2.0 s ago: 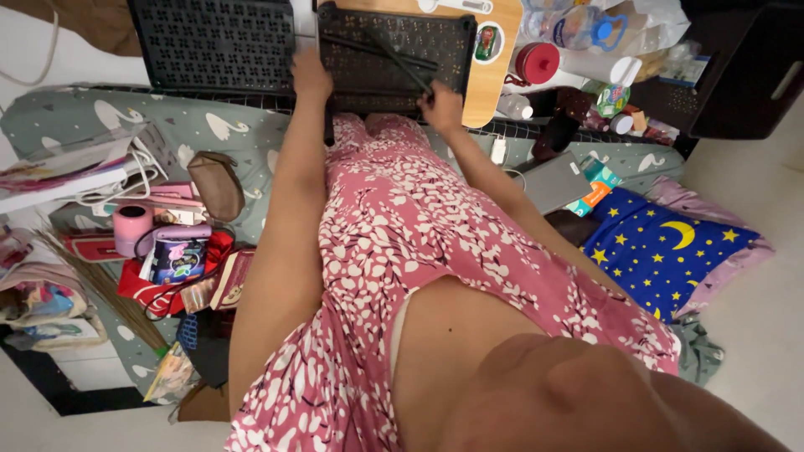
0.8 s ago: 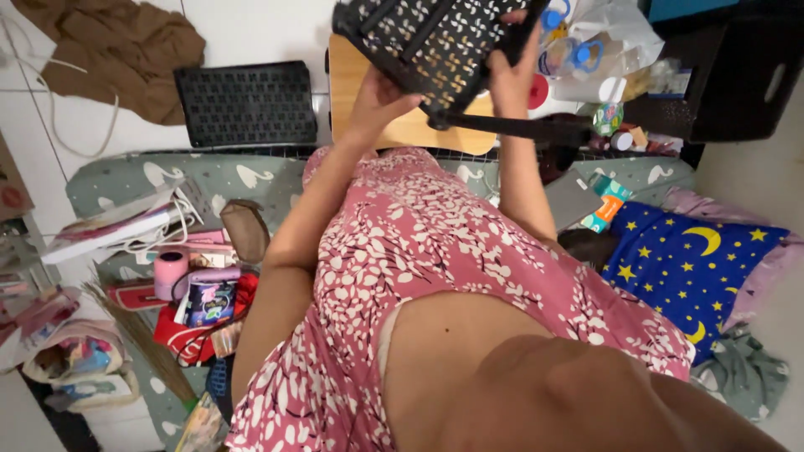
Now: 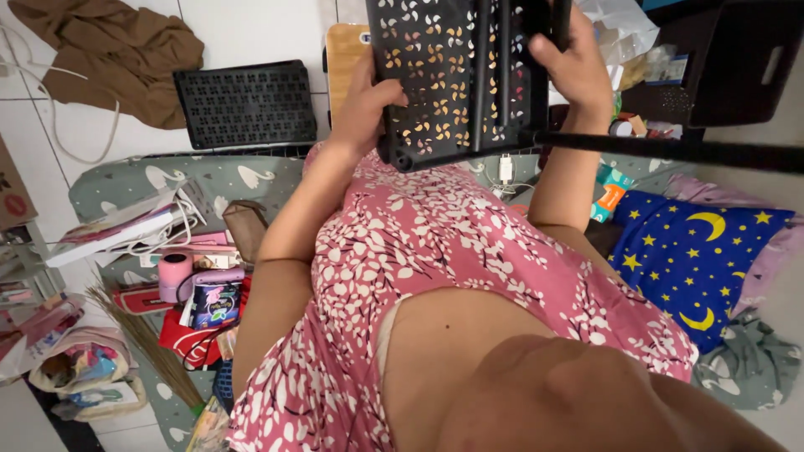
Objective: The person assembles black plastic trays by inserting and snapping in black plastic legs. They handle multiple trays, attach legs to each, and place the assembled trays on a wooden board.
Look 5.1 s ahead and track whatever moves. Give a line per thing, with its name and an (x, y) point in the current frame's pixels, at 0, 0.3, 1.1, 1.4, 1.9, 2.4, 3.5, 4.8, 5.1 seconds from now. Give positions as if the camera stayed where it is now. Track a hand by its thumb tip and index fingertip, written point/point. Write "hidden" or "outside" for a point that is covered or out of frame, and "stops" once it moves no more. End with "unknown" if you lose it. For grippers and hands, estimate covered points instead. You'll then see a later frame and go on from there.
black perforated plastic tray: (462, 75) (447, 68) (468, 67) (456, 70) (439, 64) (441, 63) (444, 59) stops
black plastic leg: (666, 149) (640, 85) (633, 84) (589, 60) (563, 106) (522, 65) (564, 80) (571, 45) (589, 80)
black plastic leg: (481, 75) (498, 58) hidden hidden hidden hidden hidden hidden hidden
black plastic leg: (504, 63) (516, 49) hidden hidden hidden hidden hidden hidden hidden
left hand: (400, 90)/(402, 42) (398, 88)/(391, 42) (436, 71)/(414, 26) (427, 68)/(408, 38) (394, 40)/(382, 23) (390, 33)/(396, 29) (383, 26)/(382, 17) (401, 39)/(384, 18) (398, 37)/(379, 20)
right hand: (533, 45)/(536, 5) (679, 19)/outside (678, 103)/(602, 95) (625, 70)/(553, 86) (542, 128)/(491, 115) (530, 79)/(471, 104) (552, 112)/(503, 96) (588, 83)/(522, 72) (612, 112)/(538, 103)

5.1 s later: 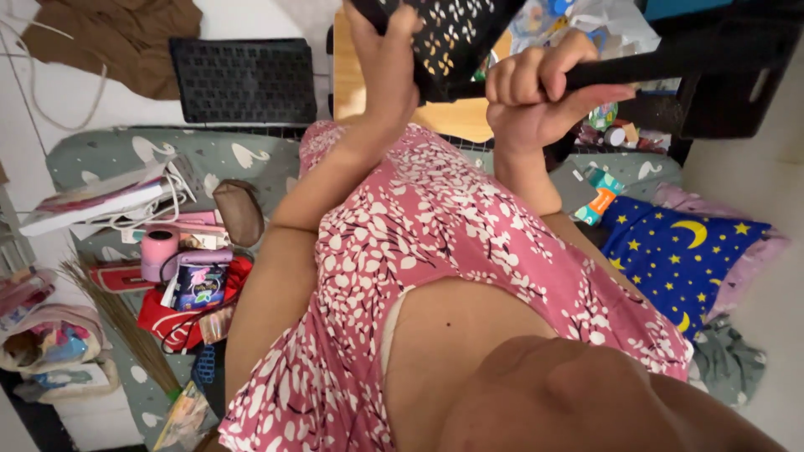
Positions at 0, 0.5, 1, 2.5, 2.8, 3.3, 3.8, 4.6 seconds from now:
black perforated plastic tray: (450, 35) (458, 39) (457, 42) (460, 29) (426, 5) (470, 2) (460, 37) (446, 25)
black plastic leg: (603, 70) (591, 104) (550, 131) (587, 89) (593, 56) (640, 99) (679, 130) (675, 55)
black plastic leg: hidden hidden hidden hidden hidden hidden outside (473, 78)
black plastic leg: hidden hidden hidden hidden hidden hidden outside (474, 66)
left hand: (408, 11)/outside (410, 25)/outside (409, 37)/(396, 10) (421, 24)/outside (414, 24)/outside (451, 70)/(450, 47) (331, 11)/outside (329, 34)/outside
right hand: (626, 104)/(550, 89) (626, 132)/(541, 114) (683, 197)/(614, 155) (636, 97)/(561, 101) (551, 19)/(556, 6) (553, 22)/outside (591, 33)/outside (703, 97)/(726, 81)

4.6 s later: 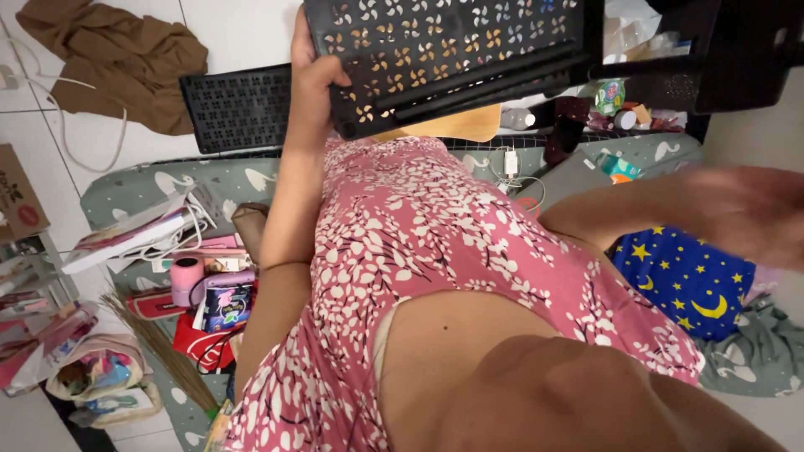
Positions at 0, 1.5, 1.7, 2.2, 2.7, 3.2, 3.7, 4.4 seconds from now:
black perforated plastic tray: (452, 53) (508, 46) (513, 43) (510, 50) (508, 45) (497, 40) (480, 54) (491, 50)
black plastic leg: (484, 100) (496, 125) (499, 131) (534, 100) (607, 82) (575, 79) (606, 57) (523, 52)
black plastic leg: (484, 89) (520, 23) (481, 12) hidden hidden hidden hidden hidden
left hand: (340, 74)/outside (429, 37)/(417, 3) (442, 44)/(424, 14) (440, 57)/(435, 30) (441, 60)/(435, 42) (440, 59)/(433, 42) (430, 61)/(425, 41) (418, 67)/(421, 59)
right hand: (725, 102)/(750, 83) (500, 110)/(494, 103) (509, 112)/(500, 110) (521, 105)/(535, 79) (678, 88)/(579, 100) (596, 94)/(533, 110) (723, 63)/(592, 69) (605, 45)/(505, 83)

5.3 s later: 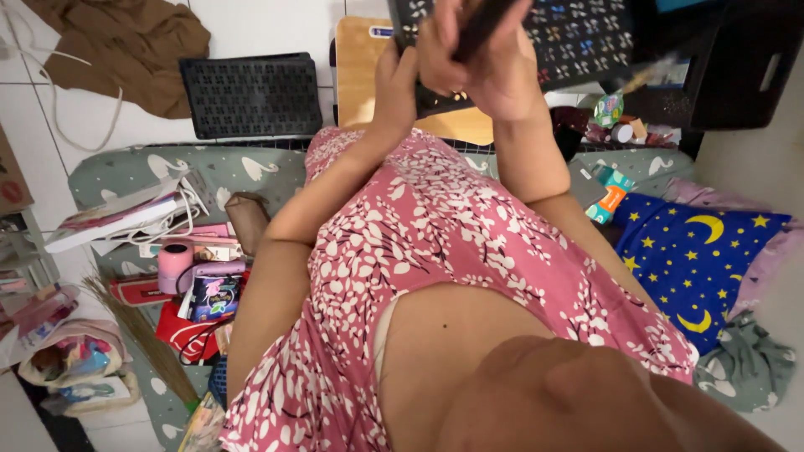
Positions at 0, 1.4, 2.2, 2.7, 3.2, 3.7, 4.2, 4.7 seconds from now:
black perforated plastic tray: (534, 38) (486, 27) (499, 34) (506, 48) (489, 33) (497, 27) (430, 8) (444, 24)
black plastic leg: hidden (665, 1) (694, 15) hidden hidden hidden hidden hidden
black plastic leg: (477, 31) (582, 96) (578, 117) (544, 148) (560, 88) (557, 74) (523, 42) (541, 145)
left hand: (413, 48)/(420, 44) (424, 44)/(413, 29) (427, 54)/(424, 28) (427, 67)/(424, 47) (423, 49)/(421, 34) (424, 58)/(424, 44) (413, 57)/(397, 31) (423, 105)/(410, 53)
right hand: (541, 30)/(481, 75) (601, 120)/(520, 110) (659, 151)/(576, 121) (626, 166)/(559, 169) (657, 104)/(557, 100) (633, 71)/(548, 99) (496, 18)/(544, 14) (503, 32)/(535, 2)

